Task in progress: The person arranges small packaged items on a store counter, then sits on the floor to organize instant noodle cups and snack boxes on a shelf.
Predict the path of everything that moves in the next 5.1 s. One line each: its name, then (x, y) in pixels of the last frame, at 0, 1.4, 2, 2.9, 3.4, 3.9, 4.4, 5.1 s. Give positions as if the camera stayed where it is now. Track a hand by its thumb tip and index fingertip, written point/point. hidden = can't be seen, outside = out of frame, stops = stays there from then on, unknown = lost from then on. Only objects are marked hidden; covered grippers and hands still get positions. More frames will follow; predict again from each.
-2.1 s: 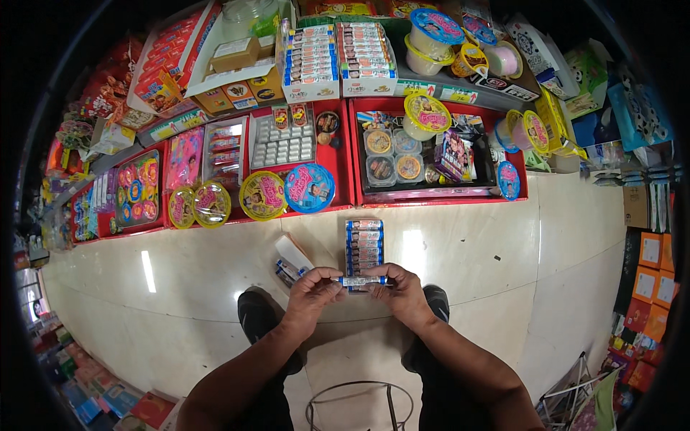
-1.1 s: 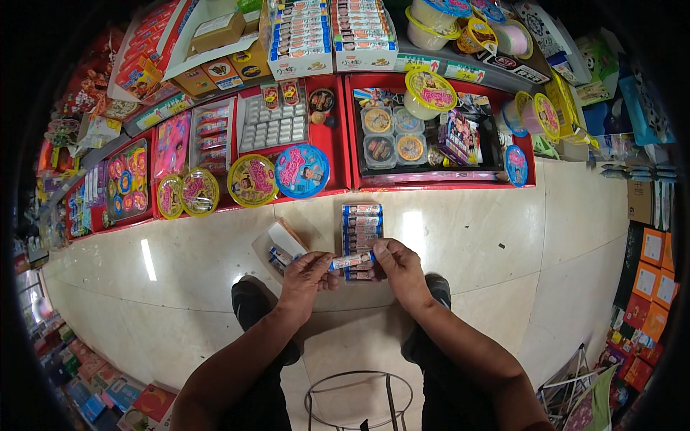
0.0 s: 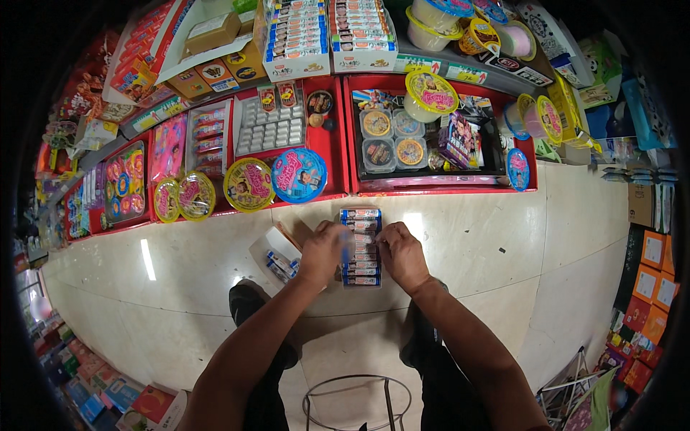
blue and white candy roll: (362, 238) (363, 220) stops
blue and white candy roll: (301, 272) (301, 272) (301, 272) (320, 282) (331, 278) (332, 271) (344, 289) (360, 240)
left hand: (343, 240)/(345, 231) (347, 234)/(339, 205) (301, 250)/(304, 243) (308, 286)/(307, 278) (321, 282)/(321, 268) (325, 277)/(331, 263) (346, 286)/(355, 280) (340, 248)/(340, 236)
right hand: (381, 245)/(380, 235) (377, 234)/(383, 212) (386, 243)/(396, 214) (348, 287)/(342, 272) (352, 290)/(351, 276) (347, 294)/(349, 278) (367, 287)/(358, 270) (374, 245)/(376, 237)

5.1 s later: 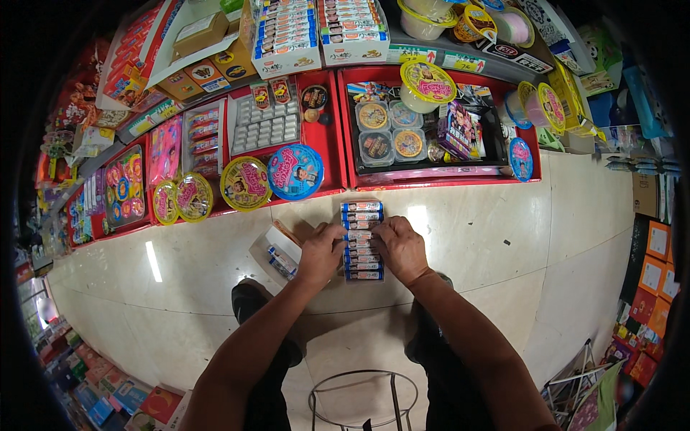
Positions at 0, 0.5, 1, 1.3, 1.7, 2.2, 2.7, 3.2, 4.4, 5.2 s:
blue and white candy roll: (281, 256) (281, 256) (281, 256) (281, 256) (288, 265) (287, 268) (290, 268) (335, 270) (363, 243) (364, 232)
left hand: (342, 244)/(341, 232) (346, 238)/(341, 221) (344, 238)/(340, 213) (282, 257)/(288, 247) (279, 262)/(286, 258) (281, 264)/(283, 261) (286, 274)/(291, 265) (323, 282)/(329, 264) (347, 250)/(349, 241) (354, 242)/(353, 226)
right hand: (375, 240)/(377, 232) (377, 237)/(380, 226) (379, 237)/(382, 217) (379, 238)/(383, 218) (377, 236)/(380, 224) (377, 236)/(382, 225) (376, 242)/(379, 229) (353, 272)/(349, 258) (380, 248)/(381, 240) (379, 245)/(383, 237)

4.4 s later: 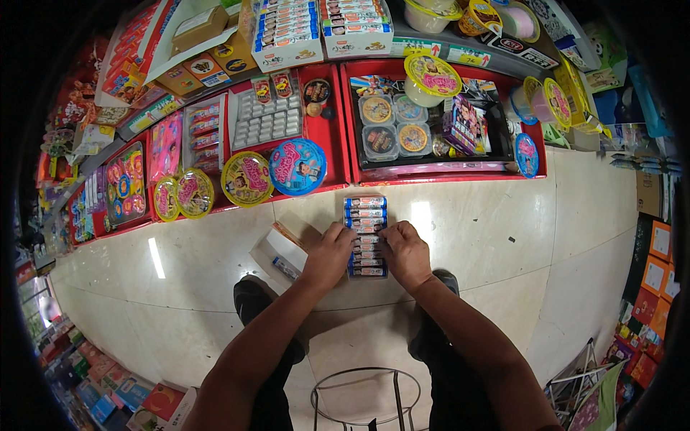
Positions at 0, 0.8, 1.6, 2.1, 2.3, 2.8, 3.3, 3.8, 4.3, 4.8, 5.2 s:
blue and white candy roll: (287, 268) (287, 268) (285, 281) (289, 281) (298, 283) (335, 275) (350, 304) (368, 249) (368, 245) (367, 238) (368, 237)
left hand: (350, 246)/(352, 237) (358, 238)/(356, 222) (276, 282)/(280, 273) (279, 283)/(277, 277) (291, 289)/(288, 278) (325, 280)/(322, 265) (353, 297)/(360, 272) (348, 256)/(353, 243) stops
right hand: (383, 244)/(384, 236) (383, 241)/(387, 233) (390, 251)/(393, 240) (392, 252)/(393, 241) (373, 265)/(372, 253) (356, 289)/(356, 278) (368, 301)/(359, 289) (387, 254)/(386, 244) (386, 250)/(385, 240) (384, 247)/(386, 242) (386, 250)/(387, 246)

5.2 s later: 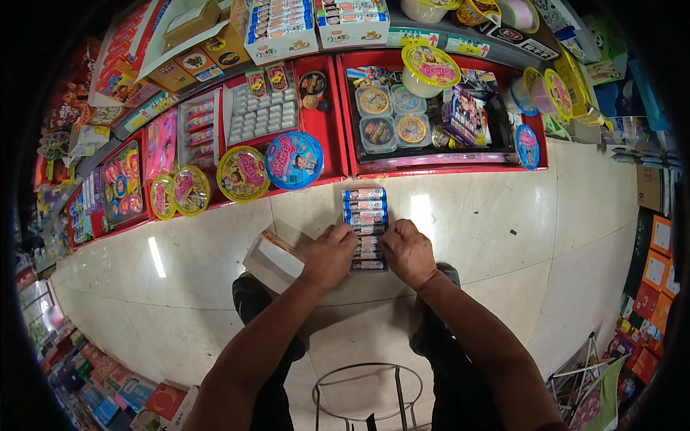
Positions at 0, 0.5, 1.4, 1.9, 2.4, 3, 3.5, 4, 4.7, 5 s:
left hand: (348, 246)/(352, 242) (351, 242)/(355, 235) (348, 231)/(347, 223) (353, 235)/(349, 209) (342, 214)/(345, 190) (342, 216)/(347, 189) (342, 225)/(351, 209) (339, 230)/(357, 215) (352, 279)/(353, 263) (351, 277)/(355, 263)
right hand: (386, 244)/(387, 240) (383, 242)/(384, 235) (386, 227)/(386, 221) (387, 224)/(384, 204) (389, 205)/(383, 191) (391, 203)/(384, 188) (390, 225)/(388, 208) (401, 227)/(391, 213) (382, 275)/(374, 265) (382, 269)/(376, 263)

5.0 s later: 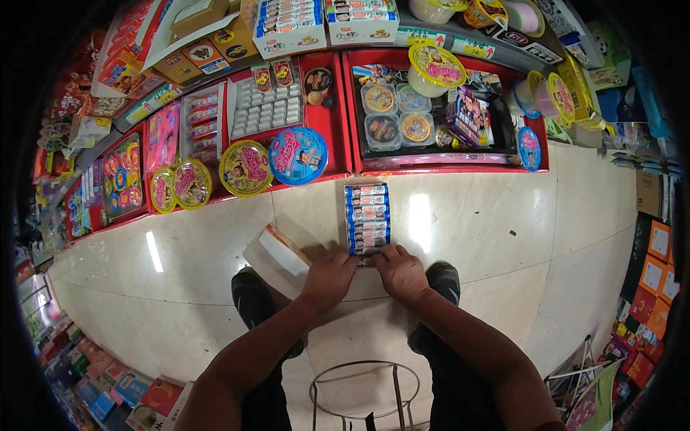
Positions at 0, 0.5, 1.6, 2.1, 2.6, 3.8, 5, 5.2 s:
left hand: (351, 275)/(355, 260) (353, 274)/(355, 260) (358, 280)/(354, 270) (355, 280)/(358, 262) (354, 268)/(353, 238) (354, 256)/(354, 237) (351, 241)/(351, 231) (352, 239)/(351, 229)
right hand: (382, 267)/(376, 261) (382, 269)/(377, 262) (381, 281)/(373, 263) (382, 274)/(382, 260) (389, 255)/(384, 238) (389, 246)/(390, 242) (385, 241)/(391, 231) (385, 243)/(389, 235)

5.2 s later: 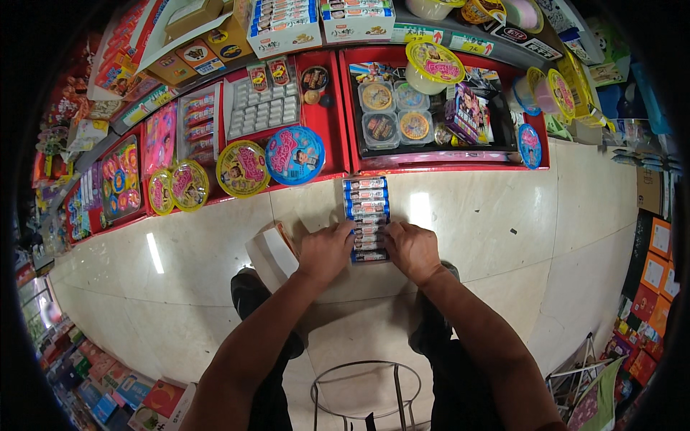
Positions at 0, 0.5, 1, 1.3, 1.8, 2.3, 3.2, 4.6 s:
left hand: (351, 239)/(350, 228) (352, 234)/(351, 231) (353, 240)/(353, 231) (351, 241)/(348, 234) (350, 236)/(351, 228) (349, 230)/(349, 220) (351, 222)/(349, 213) (350, 221)/(347, 216)
right hand: (385, 242)/(389, 234) (378, 247)/(378, 239) (381, 250)/(384, 248) (383, 247)/(390, 243) (388, 236)/(389, 229) (387, 229)/(390, 223) (386, 218)/(389, 209) (391, 215)/(391, 212)

